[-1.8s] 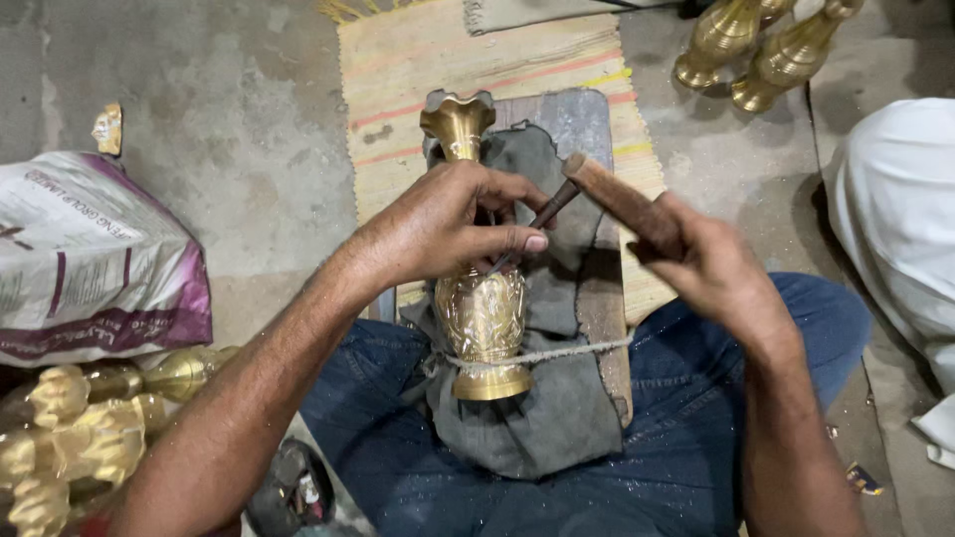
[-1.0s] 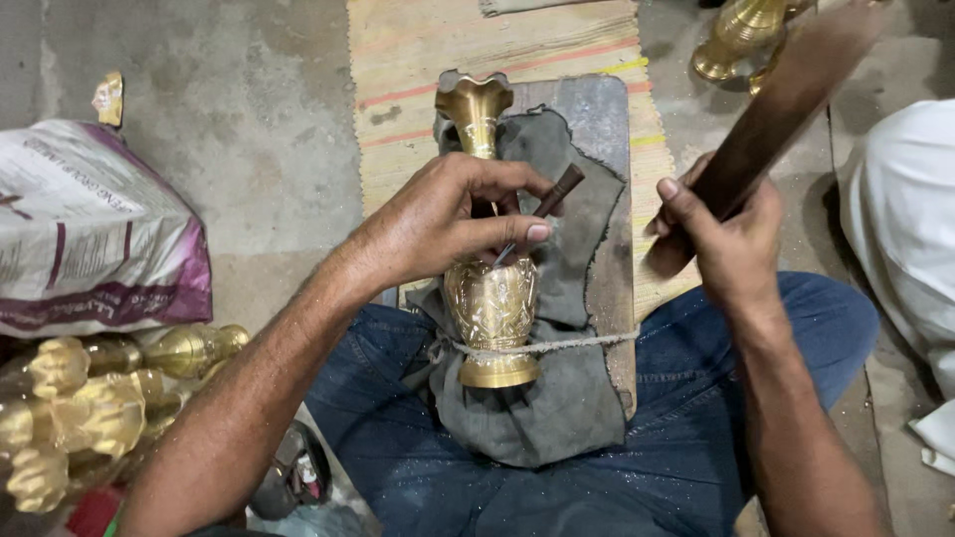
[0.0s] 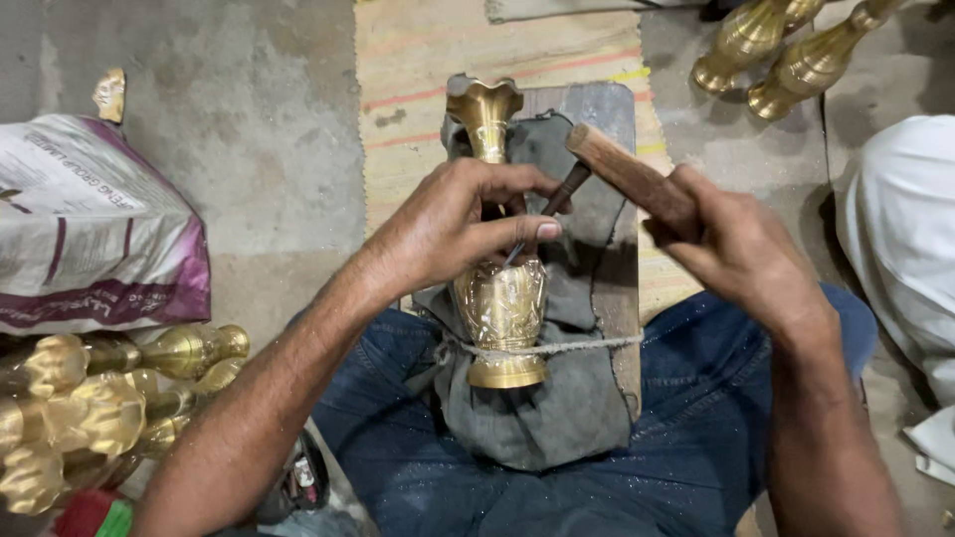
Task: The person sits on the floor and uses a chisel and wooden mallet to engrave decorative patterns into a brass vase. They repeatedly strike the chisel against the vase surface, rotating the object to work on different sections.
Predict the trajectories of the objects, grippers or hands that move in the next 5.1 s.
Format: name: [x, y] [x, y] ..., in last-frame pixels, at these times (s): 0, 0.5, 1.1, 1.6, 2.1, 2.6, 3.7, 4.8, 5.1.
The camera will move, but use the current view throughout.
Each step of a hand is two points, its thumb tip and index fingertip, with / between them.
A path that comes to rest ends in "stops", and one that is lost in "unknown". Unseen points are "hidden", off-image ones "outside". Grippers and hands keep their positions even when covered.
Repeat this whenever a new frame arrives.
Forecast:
dark metal chisel: [548, 212] [544, 213] [533, 210] [523, 204] [514, 208] [504, 210] [451, 235] [457, 236] [456, 225]
wooden mallet stick: [639, 182] [649, 173] [702, 108] [612, 150] [598, 134] [616, 74] [446, 98] [484, 121] [437, 73]
left hand: [548, 236]/[556, 197] [546, 231]/[557, 193] [530, 232]/[537, 197] [523, 230]/[525, 193] [521, 234]/[523, 196] [514, 232]/[516, 198] [473, 235]/[452, 243] [478, 233]/[457, 246] [478, 228]/[459, 236]
right hand: [650, 244]/[664, 203] [680, 213]/[676, 194] [661, 177]/[673, 170] [663, 190]/[670, 160] [651, 163]/[651, 135] [629, 130]/[665, 99] [519, 76]/[505, 37] [536, 72]/[567, 24] [538, 63]/[550, 51]

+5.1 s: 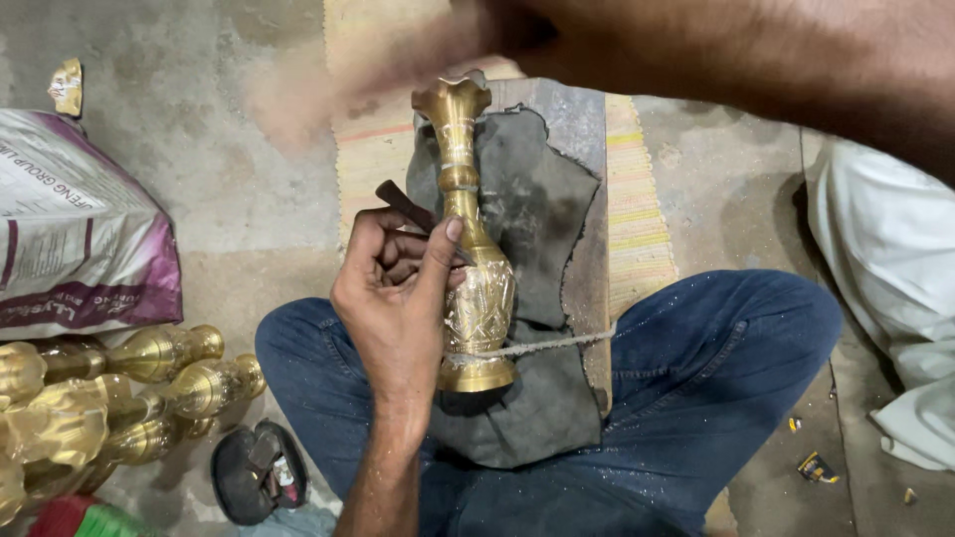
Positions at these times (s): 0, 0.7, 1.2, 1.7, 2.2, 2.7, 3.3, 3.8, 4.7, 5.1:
dark metal chisel: [425, 222] [445, 208] [455, 205] [466, 199] [472, 198] [473, 198] [480, 205] [484, 207] [481, 234] [480, 225]
wooden mallet stick: [403, 63] [481, 22] [574, 46] [560, 58] [546, 113] [543, 115] [617, 83] [629, 102] [534, 157] [630, 104]
left hand: [448, 224]/[429, 233] [467, 214]/[453, 205] [475, 211]/[459, 196] [486, 212]/[476, 194] [490, 213]/[476, 194] [488, 215]/[476, 196] [495, 225]/[483, 191] [494, 231]/[479, 192] [496, 250]/[472, 233] [496, 248]/[474, 206]
right hand: [507, 52]/[520, 39] [532, 80]/[548, 51] [563, 95]/[607, 107] [571, 132]/[604, 129] [585, 146]/[602, 117] [605, 150]/[608, 118] [579, 124]/[614, 136] [598, 140]/[619, 152] [585, 150]/[611, 133] [606, 146]/[625, 161]

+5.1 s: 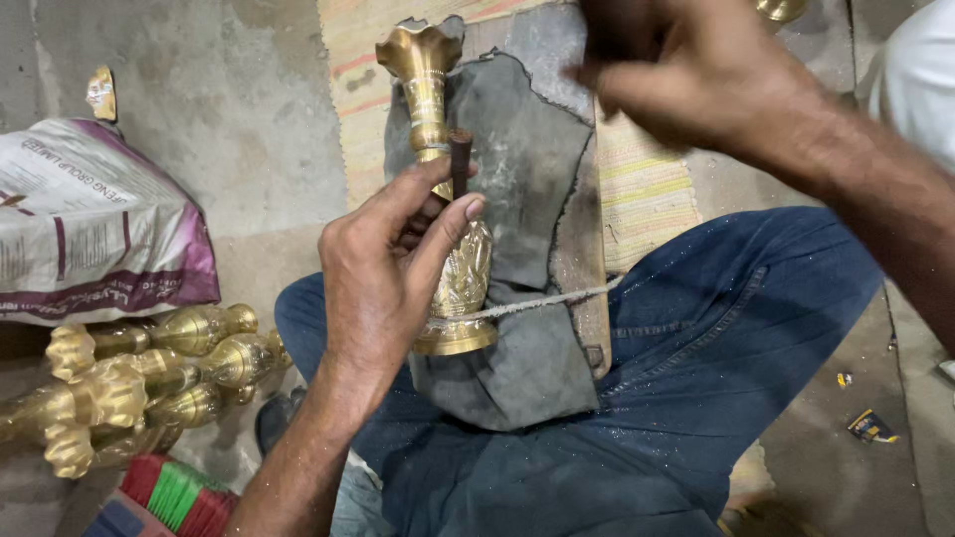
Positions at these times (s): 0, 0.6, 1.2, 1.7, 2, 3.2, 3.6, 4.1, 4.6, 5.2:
dark metal chisel: [460, 183] [460, 183] [464, 196] [466, 208] [464, 206] [467, 210] [473, 212] [484, 225] [414, 276] [382, 205]
wooden mallet stick: [624, 33] [524, 63] [525, 114] [528, 123] [530, 115] [558, 96] [570, 56] [572, 150] [488, 188] [592, 138]
left hand: [478, 206]/[452, 164] [473, 209]/[450, 177] [480, 222]/[451, 212] [479, 234]/[449, 220] [477, 231]/[449, 189] [482, 236]/[452, 200] [482, 241]/[458, 206] [498, 234]/[477, 220] [430, 271]/[411, 245] [401, 213]/[392, 182]
right hand: [601, 86]/[625, 100] [599, 81]/[603, 31] [604, 123]/[623, 82] [612, 102]/[635, 79] [609, 96]/[619, 59] [613, 144]/[626, 107] [606, 137]/[636, 83] [649, 135]/[657, 99] [493, 260]/[503, 172] [572, 200]/[595, 176]

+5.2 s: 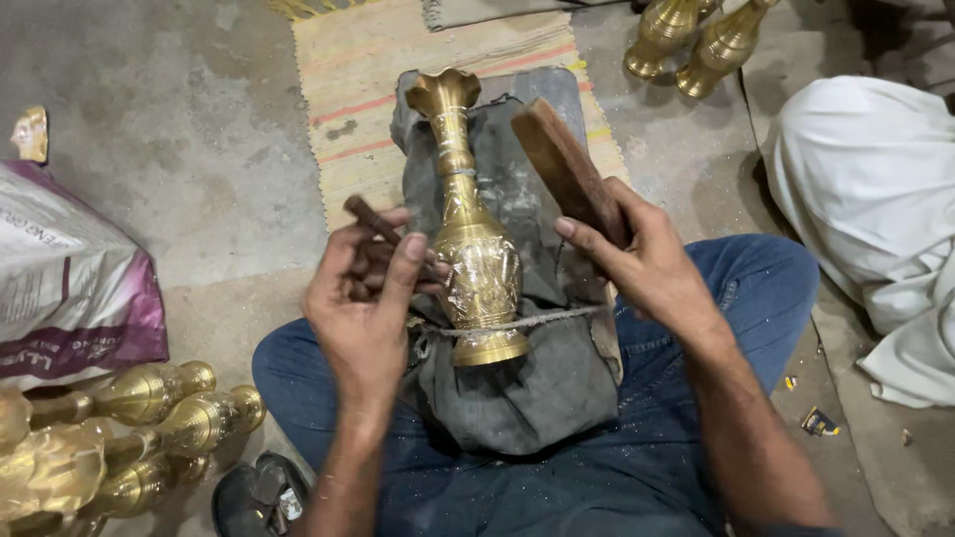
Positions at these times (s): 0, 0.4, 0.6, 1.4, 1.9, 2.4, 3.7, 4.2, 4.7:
dark metal chisel: [394, 236] [506, 218] [499, 210] [512, 221] [514, 227] [526, 221] [540, 249] [543, 251] [545, 258]
wooden mallet stick: [573, 179] [594, 185] [604, 181] [609, 176] [612, 183] [634, 168] [643, 212] [669, 215] [755, 206]
left hand: [415, 242]/[402, 214] [514, 247]/[508, 199] [507, 241]/[493, 202] [519, 251]/[509, 210] [521, 253]/[514, 203] [527, 255]/[522, 210] [541, 276]/[548, 230] [540, 283]/[553, 233] [542, 288]/[553, 237]
right hand: [562, 232]/[574, 213] [601, 247]/[621, 194] [618, 238]/[629, 180] [634, 198]/[654, 168] [633, 216]/[653, 182] [637, 211]/[654, 192] [668, 232]/[691, 210] [679, 230]/[700, 223] [686, 212]/[713, 202]

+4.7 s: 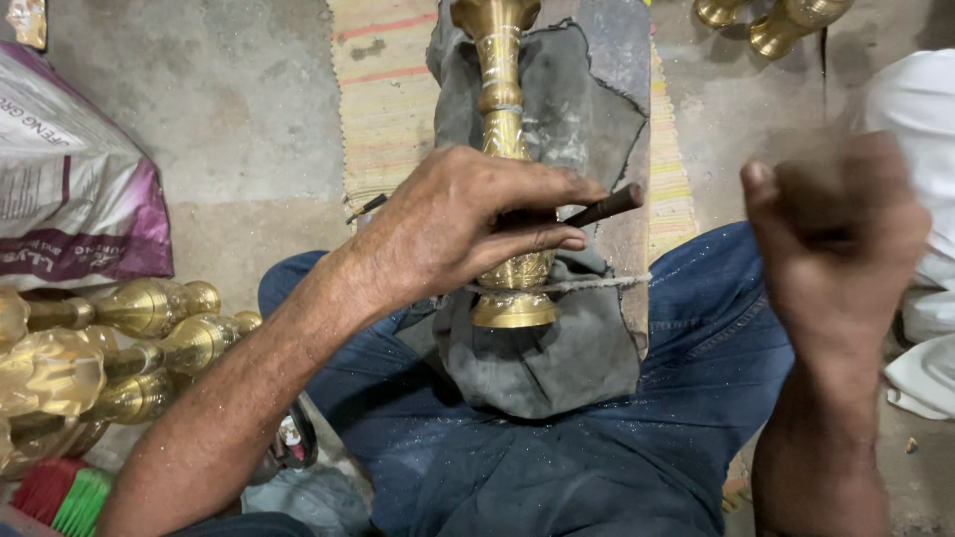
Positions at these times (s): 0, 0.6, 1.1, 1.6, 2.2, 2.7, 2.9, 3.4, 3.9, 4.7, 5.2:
dark metal chisel: [582, 218] [571, 242] [571, 237] [575, 237] [402, 97] [474, 134] [537, 192] [544, 183] [552, 179] [568, 201] [566, 210]
wooden mallet stick: [828, 186] [704, 212] [716, 205] [776, 211] [530, 131] [617, 119] [636, 122] [688, 89] [672, 124] [759, 136] [669, 170]
left hand: [574, 251]/[594, 195] [562, 263]/[598, 228] [566, 257]/[601, 223] [556, 261]/[595, 227] [404, 92]/[402, 67] [493, 158]/[479, 117] [538, 225]/[534, 165] [549, 218]/[545, 158] [557, 212]/[551, 156] [570, 231]/[575, 177] [562, 242]/[574, 189]
right hand: [745, 185]/[779, 177] [736, 204]/[769, 208] [749, 211]/[768, 194] [734, 177]/[762, 183] [517, 230]/[544, 116] [590, 191]/[608, 149] [627, 202]/[661, 128] [686, 127]/[726, 76] [705, 160]/[735, 120] [679, 178]/[710, 165] [698, 196]/[724, 174]

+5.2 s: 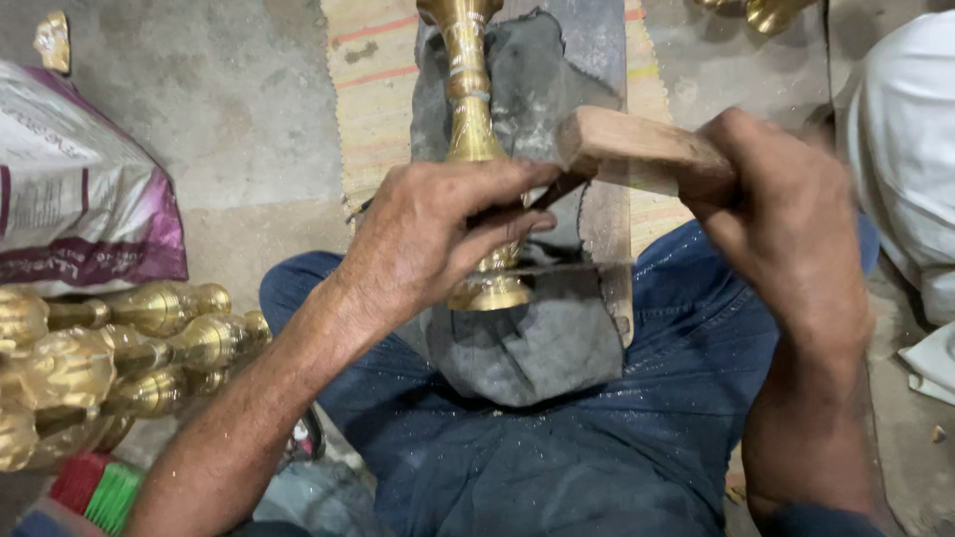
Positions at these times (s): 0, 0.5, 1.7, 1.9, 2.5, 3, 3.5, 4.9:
dark metal chisel: [546, 198] [543, 206] [530, 222] [532, 222] [536, 217] [373, 131] [424, 78] [499, 114]
wooden mallet stick: [657, 155] [651, 161] [640, 179] [637, 179] [796, 97] [606, 100] [537, 126] outside
engraved brass vase: [476, 160] [476, 160] [476, 160] [476, 160] [476, 160] [476, 160] [490, 174] [480, 172]
left hand: [543, 230]/[553, 177] [541, 240]/[545, 190] [524, 251]/[527, 213] [526, 253]/[529, 218] [530, 247]/[541, 195] [388, 139]/[378, 98] [444, 85]/[432, 64] [508, 125]/[512, 87]
right hand: [688, 180]/[711, 156] [698, 174]/[706, 153] [713, 192]/[719, 157] [700, 198]/[709, 157] [688, 178]/[714, 166] [567, 179]/[605, 114] [526, 223]/[525, 109] [623, 6]/outside

